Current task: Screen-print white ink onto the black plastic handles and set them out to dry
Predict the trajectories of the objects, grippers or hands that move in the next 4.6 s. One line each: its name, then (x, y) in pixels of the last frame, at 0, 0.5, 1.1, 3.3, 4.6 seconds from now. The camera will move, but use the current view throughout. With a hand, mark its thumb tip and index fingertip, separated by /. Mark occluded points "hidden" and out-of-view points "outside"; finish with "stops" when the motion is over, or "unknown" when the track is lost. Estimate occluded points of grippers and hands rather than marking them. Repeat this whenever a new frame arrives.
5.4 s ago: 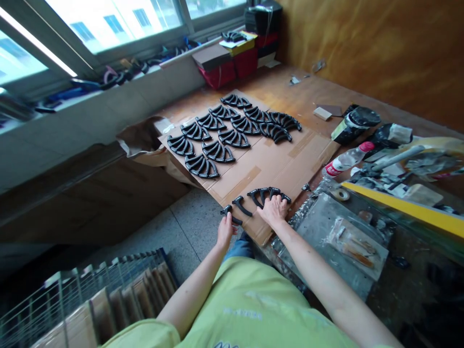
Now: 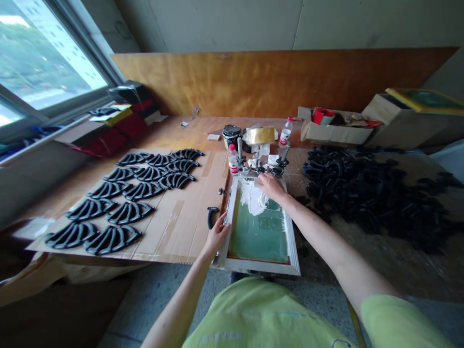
small wooden squeegee: (259, 181) (258, 207) (258, 172) (256, 166) (256, 166)
left hand: (231, 223)/(226, 214) (230, 224)/(228, 217) (225, 216)/(226, 209) (217, 202)/(227, 201) (216, 205)/(226, 204)
right hand: (260, 186)/(258, 181) (265, 209)/(260, 211) (259, 182)/(255, 170) (294, 194)/(289, 191) (270, 171)/(268, 159)

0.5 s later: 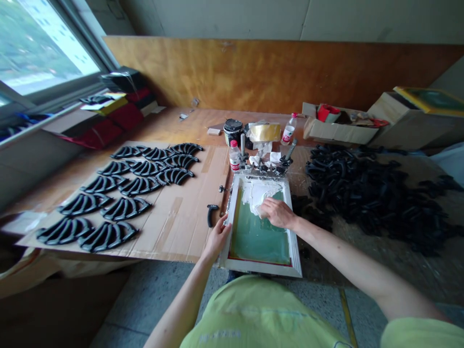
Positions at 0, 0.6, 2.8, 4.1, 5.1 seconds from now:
yellow-edged screen printing frame: (261, 225) (264, 227) (267, 222) (266, 224) (284, 178)
small wooden squeegee: (262, 209) (264, 172) (268, 169) stops
left hand: (231, 224)/(228, 216) (227, 217)/(227, 209) (219, 203)/(229, 201) (218, 206)/(228, 204) (193, 219)/(198, 232)
right hand: (267, 209)/(262, 212) (262, 182)/(259, 169) (298, 195)/(292, 192) (274, 171)/(272, 158) (298, 203)/(296, 205)

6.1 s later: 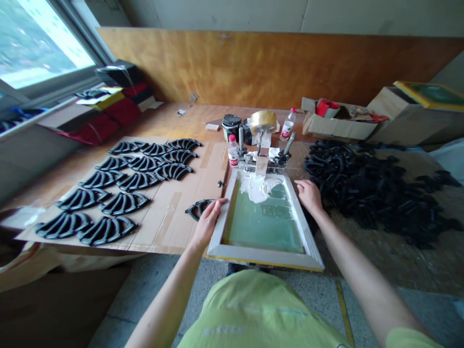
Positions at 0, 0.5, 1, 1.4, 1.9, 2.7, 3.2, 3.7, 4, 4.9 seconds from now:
yellow-edged screen printing frame: (262, 218) (260, 217) (260, 217) (278, 182) (264, 173) (264, 173) (289, 161) (291, 160) (291, 160) (285, 183)
small wooden squeegee: (262, 165) (259, 198) (261, 195) (264, 157) stops
curved black plastic handle: hidden hidden hidden (263, 199) (234, 217) hidden hidden hidden hidden hidden
left hand: (221, 202)/(226, 199) (229, 216)/(227, 209) (229, 215)/(226, 207) (212, 171)/(225, 170) (232, 217)/(236, 222) (200, 188)/(205, 191) (202, 153)/(217, 166) (208, 155)/(220, 166) (208, 155)/(219, 167) (206, 166)/(219, 179)

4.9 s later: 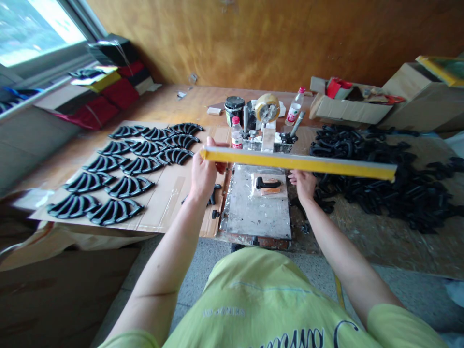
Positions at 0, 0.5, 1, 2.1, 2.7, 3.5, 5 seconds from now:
yellow-edged screen printing frame: (294, 161) (264, 201) (264, 200) (292, 148) (292, 148) (269, 196) (285, 167)
small wooden squeegee: (268, 140) (265, 157) (266, 177) (267, 137) stops
curved black plastic handle: (268, 184) hidden hidden (265, 181) (187, 206) (183, 207) (183, 207)
left hand: (211, 140)/(224, 156) (234, 202)/(229, 194) (232, 202)/(230, 196) (246, 181)/(251, 185) (190, 206)/(193, 217) (223, 174)/(232, 177) (217, 144)/(230, 148)
right hand: (294, 170)/(289, 168) (264, 161)/(263, 155) (268, 180)/(266, 182) (265, 191)/(264, 187) unknown

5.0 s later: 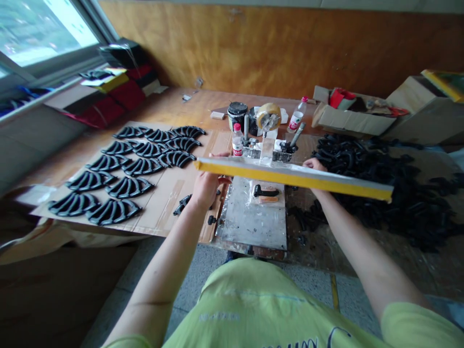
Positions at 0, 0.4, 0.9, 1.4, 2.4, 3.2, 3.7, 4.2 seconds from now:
yellow-edged screen printing frame: (284, 175) (305, 159) stops
curved black plastic handle: (211, 198) (211, 198) (209, 191) (208, 191) (240, 200) (243, 205) stops
curved black plastic handle: (203, 198) (203, 198) (203, 198) (199, 194) (208, 197) (208, 195) (207, 195) (187, 178)
curved black plastic handle: (195, 200) (195, 200) (195, 200) (195, 200) (195, 200) (199, 196) (198, 196) (178, 175)
curved black plastic handle: (184, 202) (184, 202) (184, 202) (184, 202) (184, 202) (191, 198) (189, 197) (170, 174)
curved black plastic handle: (178, 210) (178, 210) (178, 210) (174, 212) (181, 201) (179, 200) (178, 199) (161, 174)
curved black plastic handle: (266, 192) (251, 191) (163, 224) (156, 218) (163, 204) (162, 204) (163, 201) (146, 174)
left hand: (214, 155)/(228, 158) (237, 197)/(244, 203) (173, 221)/(179, 232) (188, 220)/(189, 217) (190, 209)/(190, 205) (196, 206)/(192, 205) (204, 208)/(196, 200) (184, 187)/(178, 182)
right hand: (302, 165)/(299, 164) (259, 198)/(257, 196) (197, 207)/(200, 203) (192, 208)/(197, 203) (227, 212)/(226, 206) (203, 205)/(207, 200) (203, 202)/(206, 198) (179, 193)/(182, 184)

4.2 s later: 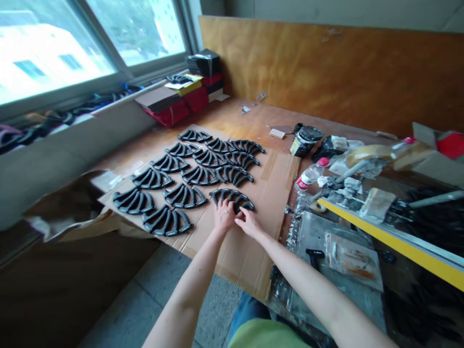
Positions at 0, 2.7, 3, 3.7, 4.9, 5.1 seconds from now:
clear bottle with red cap: (312, 174) hidden (288, 262) (386, 341) (312, 226) (314, 176)
white wiping tissue: hidden (443, 331) (411, 310) (395, 322) (390, 316) (403, 336)
right hand: (237, 222)/(239, 210) outside/(448, 315) (428, 321)/(415, 308) (409, 324)/(393, 314) (410, 323)/(392, 309) (426, 345)/(403, 328)

